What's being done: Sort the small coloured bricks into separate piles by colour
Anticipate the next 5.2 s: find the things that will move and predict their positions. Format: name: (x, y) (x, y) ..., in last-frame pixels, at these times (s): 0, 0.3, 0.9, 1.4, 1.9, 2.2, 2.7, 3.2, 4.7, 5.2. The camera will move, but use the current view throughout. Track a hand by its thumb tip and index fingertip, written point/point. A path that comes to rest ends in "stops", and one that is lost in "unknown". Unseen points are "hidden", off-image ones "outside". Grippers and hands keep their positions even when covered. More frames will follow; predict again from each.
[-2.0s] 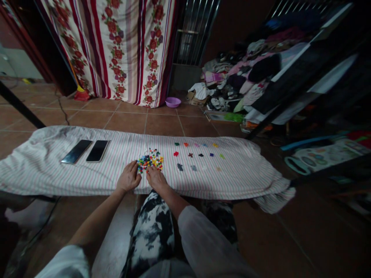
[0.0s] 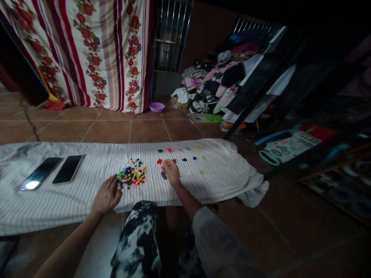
small pink brick: (164, 163) (173, 155) (174, 152) hidden hidden hidden hidden hidden hidden hidden
small yellow brick: hidden hidden hidden hidden hidden hidden (142, 183) (145, 183) hidden (200, 150)
right hand: (164, 162)/(164, 162) (175, 155)/(172, 154) (176, 153)/(173, 153) (176, 152)/(172, 152) (151, 169)/(148, 168) (143, 185)/(140, 183) (143, 185)/(140, 185) (147, 187)/(145, 183) unknown

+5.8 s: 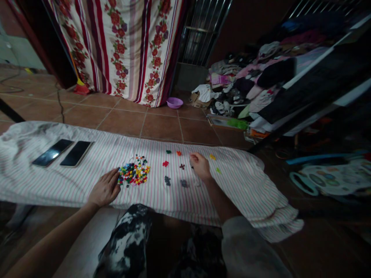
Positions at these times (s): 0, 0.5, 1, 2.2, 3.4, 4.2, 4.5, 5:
small orange brick: hidden hidden hidden hidden hidden (145, 170) (147, 169) (161, 157)
right hand: (192, 158)/(189, 156) (147, 177)/(143, 174) (144, 176)/(142, 176) (147, 177)/(144, 174) (149, 171)/(146, 171) (146, 173)/(145, 175) (148, 172)/(146, 171) (162, 160)/(159, 157)

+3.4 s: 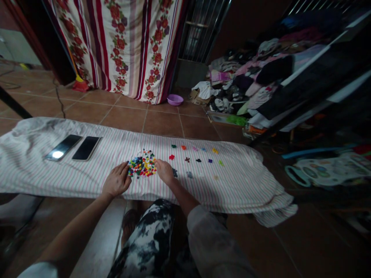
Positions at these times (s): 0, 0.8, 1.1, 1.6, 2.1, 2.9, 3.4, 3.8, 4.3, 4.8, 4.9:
small orange brick: hidden (153, 164) (155, 162) (168, 152) (178, 148) hidden hidden hidden hidden hidden hidden
small white brick: hidden hidden hidden hidden hidden hidden hidden hidden (151, 161) (172, 165) (175, 166)
right hand: (157, 164)/(154, 164) (155, 167)/(153, 168) (156, 165)/(155, 164) (168, 154)/(165, 152) (178, 150)/(174, 148) (175, 150)/(172, 147) (154, 166)/(149, 167) (153, 166)/(150, 167) (154, 166)/(150, 163) (174, 170)/(170, 166) (177, 170)/(174, 166)

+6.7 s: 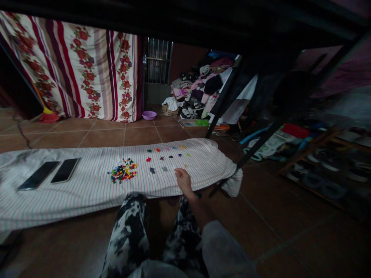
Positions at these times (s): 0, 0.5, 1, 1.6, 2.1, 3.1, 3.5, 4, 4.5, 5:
small brown brick: hidden hidden hidden hidden (135, 174) (166, 163) (166, 159) (163, 159) hidden hidden
right hand: (178, 174)/(175, 172) (166, 178)/(162, 176) (142, 181)/(139, 179) (135, 177)/(133, 176) (135, 176)/(134, 176) (167, 164)/(165, 163) (168, 161)/(165, 159) (166, 160)/(163, 159) (166, 158)/(163, 155) (140, 174)/(135, 172)

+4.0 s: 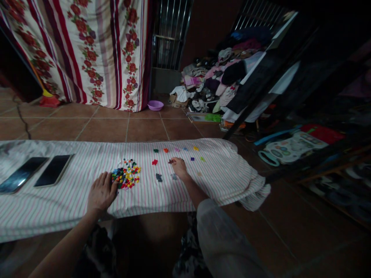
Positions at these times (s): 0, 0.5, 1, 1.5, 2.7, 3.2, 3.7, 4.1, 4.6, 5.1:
small red brick: hidden hidden hidden hidden (152, 177) (170, 175) (170, 171) (158, 164) (157, 162) hidden
right hand: (175, 163)/(170, 161) (175, 162)/(172, 158) (143, 180)/(137, 178) (141, 180)/(136, 178) (155, 181)/(151, 178) (171, 177)/(169, 174) (171, 174)/(168, 170) (160, 165)/(157, 165) (161, 164)/(157, 164) (157, 165)/(153, 164)

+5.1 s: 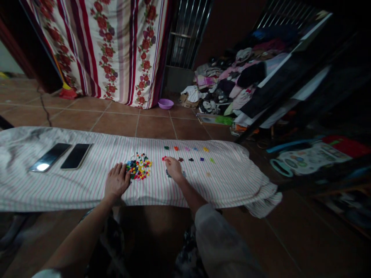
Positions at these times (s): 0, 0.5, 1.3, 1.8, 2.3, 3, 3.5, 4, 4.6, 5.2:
small red brick: hidden hidden hidden (151, 169) (165, 159) (167, 159) hidden hidden hidden hidden
right hand: (167, 162)/(163, 160) (149, 174)/(144, 173) (148, 174)/(146, 172) (151, 171)/(149, 169) (169, 161)/(165, 160) (171, 161)/(168, 160) (167, 160)/(164, 159) (146, 179)/(143, 177) (146, 178)/(144, 177) (150, 176)/(147, 174)

